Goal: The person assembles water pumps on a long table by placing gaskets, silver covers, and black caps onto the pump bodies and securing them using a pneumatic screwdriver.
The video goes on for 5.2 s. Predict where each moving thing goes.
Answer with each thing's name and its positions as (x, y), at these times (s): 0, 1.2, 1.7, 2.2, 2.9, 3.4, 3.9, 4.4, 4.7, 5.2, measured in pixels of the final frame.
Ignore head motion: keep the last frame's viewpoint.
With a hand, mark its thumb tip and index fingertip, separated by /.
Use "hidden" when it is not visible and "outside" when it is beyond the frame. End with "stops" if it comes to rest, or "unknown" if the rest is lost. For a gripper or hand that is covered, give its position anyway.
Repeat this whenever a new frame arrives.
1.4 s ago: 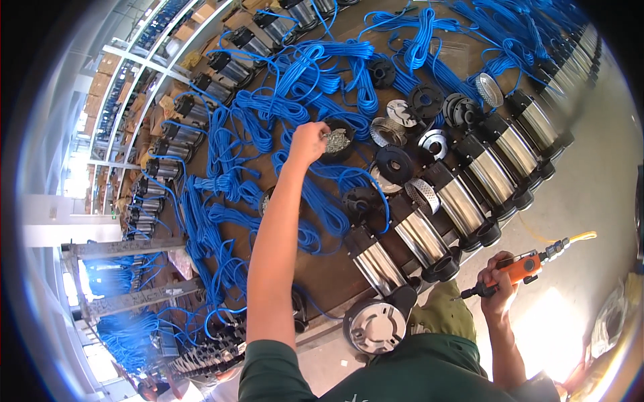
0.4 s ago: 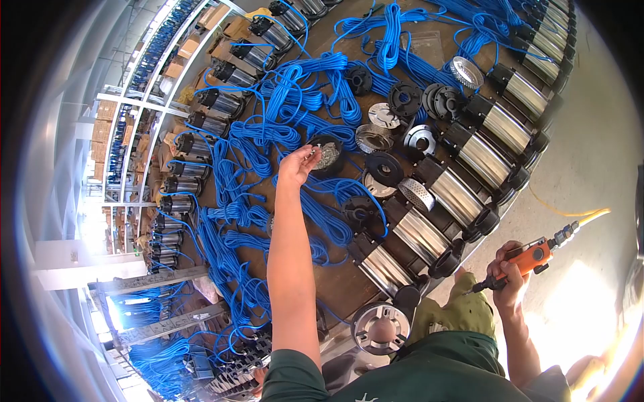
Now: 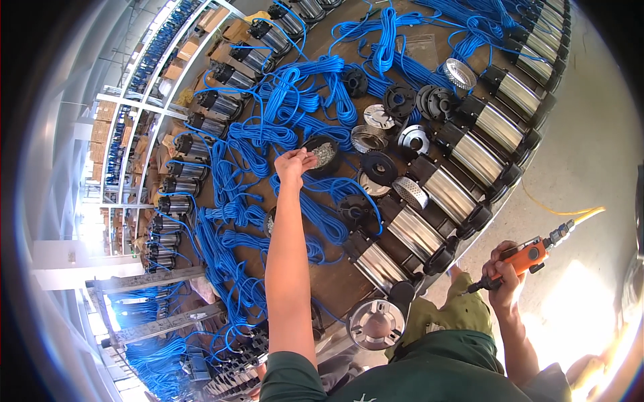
orange pneumatic screwdriver: (522, 258) (479, 308) (492, 298) (458, 270) (409, 276) stops
few silver screws: (307, 156) (372, 310) (374, 311) hidden hidden hidden hidden hidden hidden hidden
left hand: (302, 149)/(304, 151) (356, 312)/(372, 314) (357, 312)/(368, 311) (378, 322)/(377, 297) (374, 328)/(347, 315) (380, 329)/(344, 319) (397, 332)/(346, 314) (396, 332)/(347, 314) (396, 332)/(348, 314) (374, 339)/(340, 320)
right hand: (501, 263)/(500, 246) (440, 318)/(439, 288) (452, 311)/(453, 280) (416, 288)/(417, 267) (375, 300)/(366, 283) (373, 299)/(363, 283) stops

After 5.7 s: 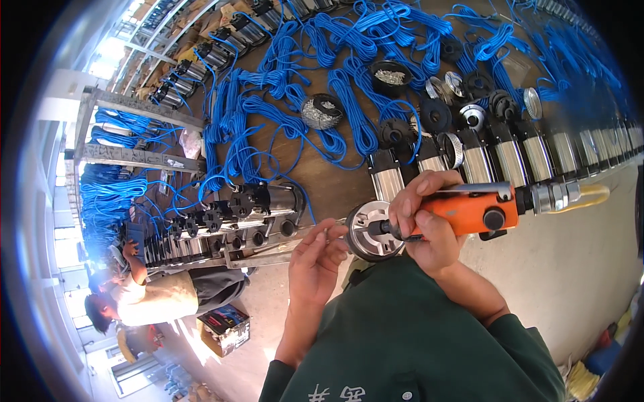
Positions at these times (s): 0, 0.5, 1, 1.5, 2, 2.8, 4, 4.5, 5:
orange pneumatic screwdriver: (465, 212) (473, 218) (452, 203) (412, 189) (443, 200) (488, 217) (445, 233) (536, 149) (529, 152)
steel water pump with silver cover: (373, 230) (373, 230) (373, 230) (373, 230) (373, 230) (373, 230) (381, 227) (389, 225) (331, 231)
few silver screws: (340, 237) (357, 240) (355, 218) hidden hidden (370, 233) hidden hidden hidden
left hand: (321, 237)/(329, 222) (351, 243)/(351, 237) (348, 217)/(353, 234) (331, 221)/(335, 210) (335, 228)/(328, 216) (365, 238)/(371, 228) (395, 247)/(366, 205) (393, 249)/(386, 200) (347, 251)/(301, 204)
right hand: (421, 215)/(426, 186) (429, 227)/(429, 196) (405, 207)/(413, 184) (371, 202)/(373, 186) (393, 206)/(391, 177) (450, 223)/(452, 191) (395, 246)/(395, 226) (521, 136)/(519, 136) (390, 217)/(367, 257)

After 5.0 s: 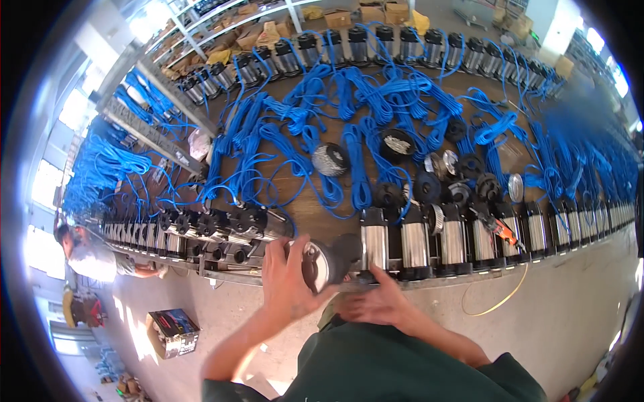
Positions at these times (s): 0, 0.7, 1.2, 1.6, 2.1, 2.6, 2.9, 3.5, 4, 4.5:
steel water pump with silver cover: (322, 266) (307, 229) (296, 228) stops
steel water pump with white impeller: (374, 241) (374, 241) (374, 241) (374, 241) (374, 241) (374, 241) (374, 241) (374, 241) (374, 241) (362, 254)
clear screw bowl with black insert: (330, 159) (330, 159) (330, 159) (324, 165) (389, 168) (501, 155) (493, 157) (510, 158) stops
left hand: (331, 286)/(305, 237) (324, 254)/(323, 259) (359, 238)/(359, 238) (313, 172)/(310, 181) (371, 167)/(376, 177) (495, 150)/(491, 148) (487, 153)/(484, 149) (440, 209)/(437, 206) (339, 254)/(338, 253) (337, 261)/(347, 263)
right hand: (370, 266)/(344, 296) (300, 249)/(313, 206) (354, 177)/(365, 172) (362, 177)/(367, 179) (466, 242)/(464, 244) (505, 259)/(501, 261) (522, 264)/(519, 265) (520, 159)/(520, 160) (414, 266)/(408, 237) (362, 269)/(367, 257)

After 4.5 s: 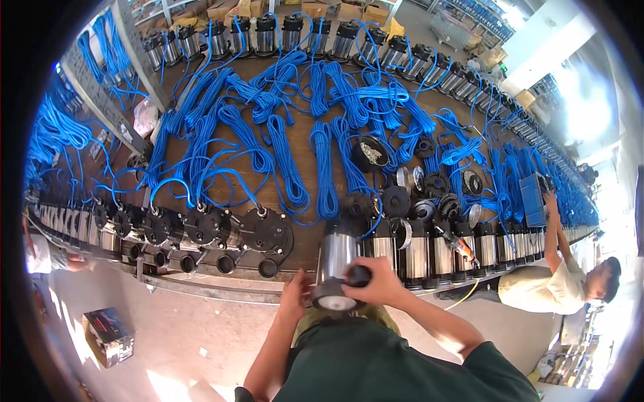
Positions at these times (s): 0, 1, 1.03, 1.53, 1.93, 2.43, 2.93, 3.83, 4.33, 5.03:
steel water pump with white impeller: (338, 269) (365, 297) (365, 296) (373, 292) stops
round black cap with centre hole: (355, 207) (355, 207) (355, 207) (355, 207) (355, 219) (342, 225) (455, 258) (454, 273) (410, 273) (422, 256)
left hand: (302, 271)/(309, 272) (294, 288)/(301, 295) (296, 289)/(299, 297) (347, 231)/(352, 205) (349, 236)/(348, 200) (324, 245)/(314, 217) (436, 288)/(428, 247) (433, 292)/(423, 247) (405, 292)/(380, 257) (409, 280)/(391, 247)
right hand: (346, 287)/(350, 275) (397, 286)/(392, 285) (396, 287)/(392, 285) (425, 252)/(424, 247) (420, 195)/(421, 193) (466, 191)/(469, 190) (485, 177)/(487, 176) (445, 252)/(445, 247) (415, 275)/(414, 266) (442, 255)/(446, 241)

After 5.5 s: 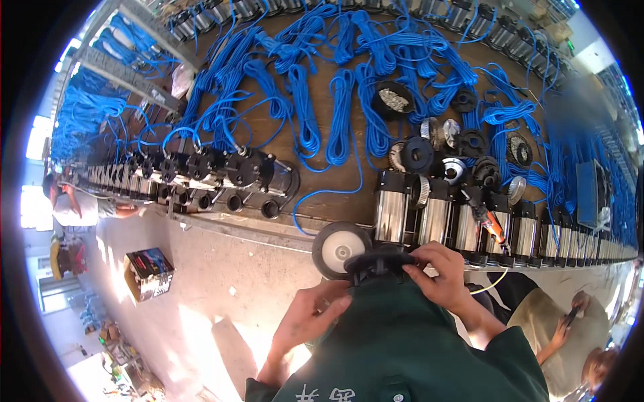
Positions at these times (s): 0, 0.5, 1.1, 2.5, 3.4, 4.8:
orange pneumatic screwdriver: (492, 226) (492, 226) (492, 226) (492, 226) (529, 266) (527, 301)
steel water pump with white impeller: (342, 250) (357, 260) (351, 262) (362, 259) stops
round black cap with centre hole: (380, 264) (346, 253) (346, 253) (349, 259) stops
left hand: (346, 298)/(345, 278) (358, 284)/(317, 238) (356, 280)/(319, 240) (369, 206)/(363, 179) (506, 156)/(505, 144) (500, 147)/(497, 139)
right hand: (406, 265)/(412, 257) (372, 257)/(375, 242) (374, 259)/(373, 235) (483, 216)/(472, 218) (535, 270)/(526, 262) (526, 299)/(525, 288)

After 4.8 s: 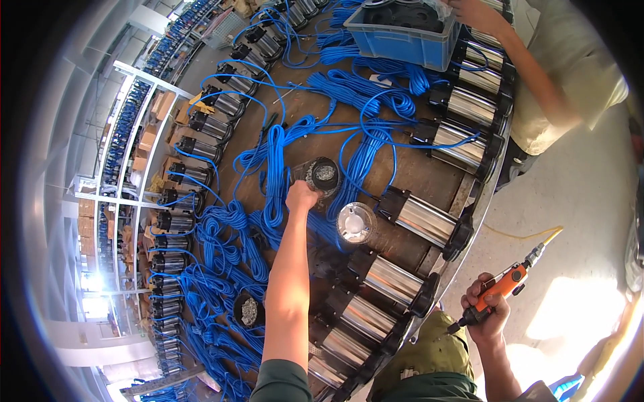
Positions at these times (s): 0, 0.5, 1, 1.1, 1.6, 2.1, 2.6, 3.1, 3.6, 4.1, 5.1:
orange pneumatic screwdriver: (499, 288) (498, 297) (489, 304) (489, 304) (488, 300) (480, 323) outside outside outside outside outside
few small screws: hidden hidden hidden hidden (309, 185) (279, 256) outside outside outside outside hidden
left hand: (319, 193)/(311, 193) (315, 192)/(306, 190) (314, 192)/(308, 190) (315, 190)/(308, 189) (313, 188)/(309, 189) (275, 252)/(283, 257) outside outside outside outside outside
right hand: (491, 298)/(482, 278) (486, 307)/(478, 288) (476, 317)/(467, 300) (476, 317)/(466, 299) (474, 313)/(466, 297) (467, 328)/(462, 301) outside outside outside outside outside

